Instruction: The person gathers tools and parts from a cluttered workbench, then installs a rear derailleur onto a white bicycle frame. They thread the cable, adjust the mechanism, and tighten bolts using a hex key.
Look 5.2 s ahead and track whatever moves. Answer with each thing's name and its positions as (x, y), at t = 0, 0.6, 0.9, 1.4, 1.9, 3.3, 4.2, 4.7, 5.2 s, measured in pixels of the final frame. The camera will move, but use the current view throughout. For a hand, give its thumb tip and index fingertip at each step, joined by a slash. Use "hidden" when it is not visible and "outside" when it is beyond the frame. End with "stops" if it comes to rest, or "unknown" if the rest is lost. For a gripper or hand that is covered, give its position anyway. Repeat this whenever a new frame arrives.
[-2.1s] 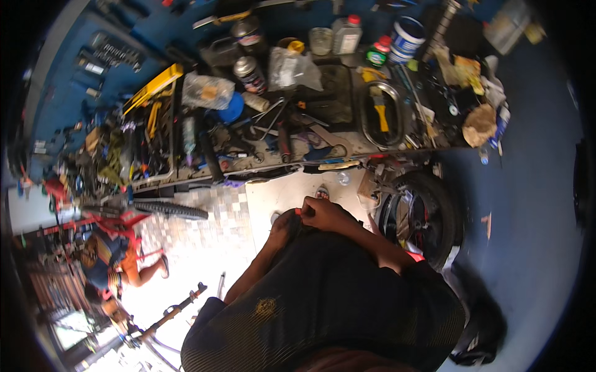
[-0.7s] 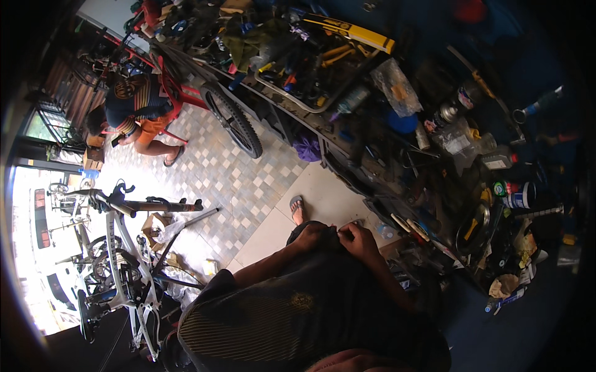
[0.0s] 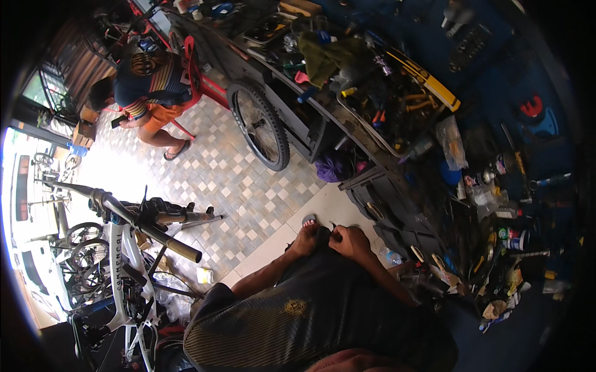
small red packet: hidden (308, 189) (312, 171) (327, 126) (379, 102) (432, 156) (430, 161) (411, 150) (408, 233)
olive green rag: (331, 58) (331, 58) (331, 58) (331, 58) (344, 55) (351, 50) (352, 48) (353, 53) (353, 53)
left hand: (320, 230)/(322, 229) (303, 201)/(308, 199) (311, 180)/(314, 181) (295, 140)/(299, 130) (337, 50)/(345, 42) (378, 64)/(394, 60) (384, 84)/(386, 80) (368, 82)/(377, 83) (395, 230)/(403, 229)
right hand: (330, 240)/(335, 234) (313, 185)/(318, 182) (318, 167)/(321, 164) (333, 127)/(337, 122) (387, 106)/(391, 103) (438, 163)/(442, 164) (437, 167)/(440, 171) (414, 161)/(418, 162) (419, 242)/(418, 239)

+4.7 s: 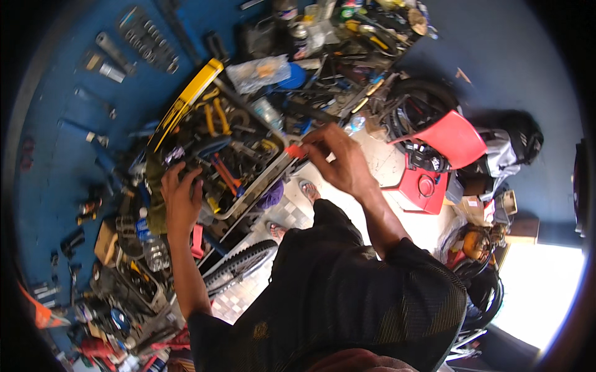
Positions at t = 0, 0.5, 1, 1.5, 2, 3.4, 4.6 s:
small red packet: (295, 151) (370, 145) (410, 123) (425, 137) (429, 205) hidden hidden
plastic bag with orange part: (259, 73) (259, 73) (259, 73) (259, 73) (259, 73) (259, 73) (250, 95)
left hand: (199, 184)/(200, 172) (365, 158)/(363, 147) (408, 128)/(405, 123) (399, 130)/(397, 131) (385, 154)/(382, 155) (393, 191)/(388, 191) (353, 137)/(346, 136)
right hand: (309, 148)/(310, 142) (383, 136)/(377, 135) (419, 124)/(413, 124) (428, 144)/(424, 141) (428, 204)/(424, 206) (394, 153)/(392, 149) (271, 95)/(263, 84)

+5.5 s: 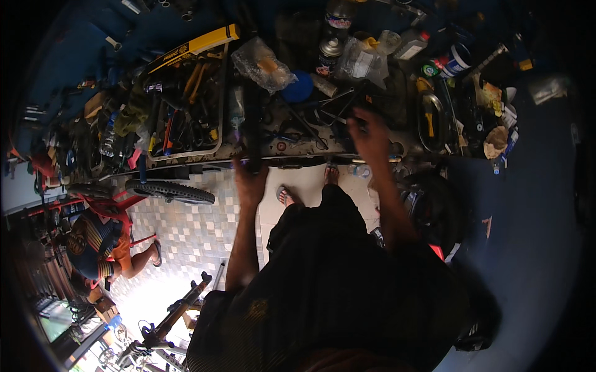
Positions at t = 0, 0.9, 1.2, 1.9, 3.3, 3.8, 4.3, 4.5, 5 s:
left hand: (265, 164)/(247, 152) (207, 190)/(189, 186) (157, 221)/(148, 219) (161, 272)/(158, 273) (94, 219)/(96, 217) (99, 223)/(102, 221) (96, 213)/(96, 211) (92, 205)/(94, 203) (103, 162)/(99, 148)
right hand: (349, 121)/(357, 108) (238, 121)/(232, 107) (166, 164)/(159, 154) (121, 261)/(116, 258) (97, 181)/(95, 177) (97, 205)/(95, 200) (92, 202)/(91, 196) (95, 198)/(94, 191) (123, 155)/(124, 146)

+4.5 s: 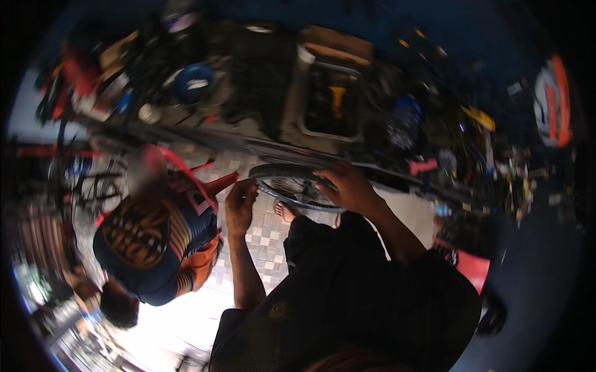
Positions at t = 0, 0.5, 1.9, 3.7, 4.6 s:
left hand: (254, 188)/(253, 183) (392, 151)/(385, 125) (413, 152)/(414, 123) (415, 133)/(411, 111) (424, 145)/(422, 122)
right hand: (320, 187)/(318, 174) (433, 166)/(439, 159) (427, 192)/(429, 190) (454, 131)/(460, 111) (377, 212)/(375, 200)

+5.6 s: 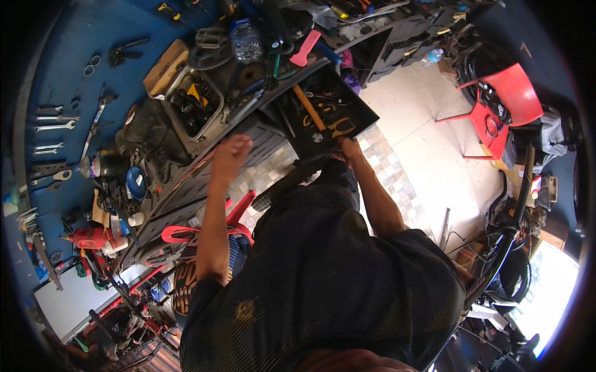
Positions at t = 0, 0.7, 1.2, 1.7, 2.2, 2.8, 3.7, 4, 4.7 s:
black tool drawer: (324, 113) (319, 115) (307, 103) (317, 99) hidden hidden hidden hidden hidden
left hand: (250, 144)/(247, 140) (295, 190)/(285, 173) (289, 173)/(280, 159) (374, 117)/(370, 109) (447, 74)/(444, 69) (483, 26)/(482, 22) outside outside outside
right hand: (335, 136)/(333, 138) (336, 133)/(335, 136) (301, 118)/(306, 120) (403, 107)/(403, 106) (461, 91)/(459, 89) (489, 52)/(488, 51) outside unknown

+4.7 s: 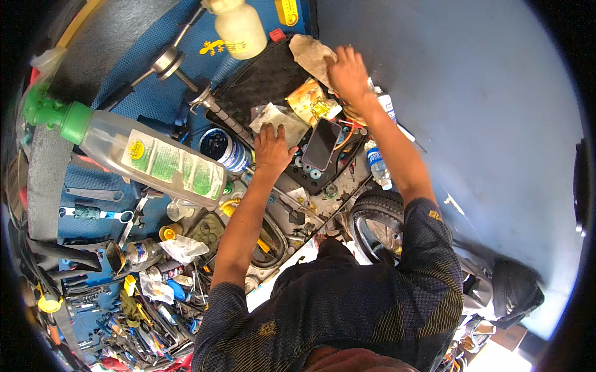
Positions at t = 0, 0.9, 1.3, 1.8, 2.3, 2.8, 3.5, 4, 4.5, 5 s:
crumpled brown paper: (314, 58) (349, 33) (341, 43) (346, 55) (343, 58) (332, 82) stops
yellow stained wrapper: (312, 101) (319, 62) (321, 73) (325, 79) (324, 83) (325, 92) stops
dirty whitish packet: (282, 122) (286, 129) (274, 123) (289, 110) (280, 81) (280, 113) (288, 125) (288, 125) (288, 125) hidden
clear zip bag: (261, 113) (261, 113) (261, 113) (261, 113) (261, 113) (261, 113) (259, 67) (269, 73) (275, 85) (276, 118)
left hand: (293, 147)/(280, 125) (273, 132)/(273, 110) (289, 162)/(298, 118) (282, 113)/(283, 104) (285, 103)/(296, 83) (275, 155)/(273, 146) (256, 207)/(255, 201) (252, 217)/(250, 209) (248, 222)/(245, 215) (239, 240)/(236, 233)
right hand: (328, 68)/(329, 61) (328, 65)/(329, 44) (338, 73)/(330, 61) (342, 79)/(333, 68) (341, 82)/(330, 72) (284, 110)/(277, 97) (274, 54)/(280, 52) (278, 61)/(282, 58) (282, 67)/(287, 65) (275, 111)/(283, 84)

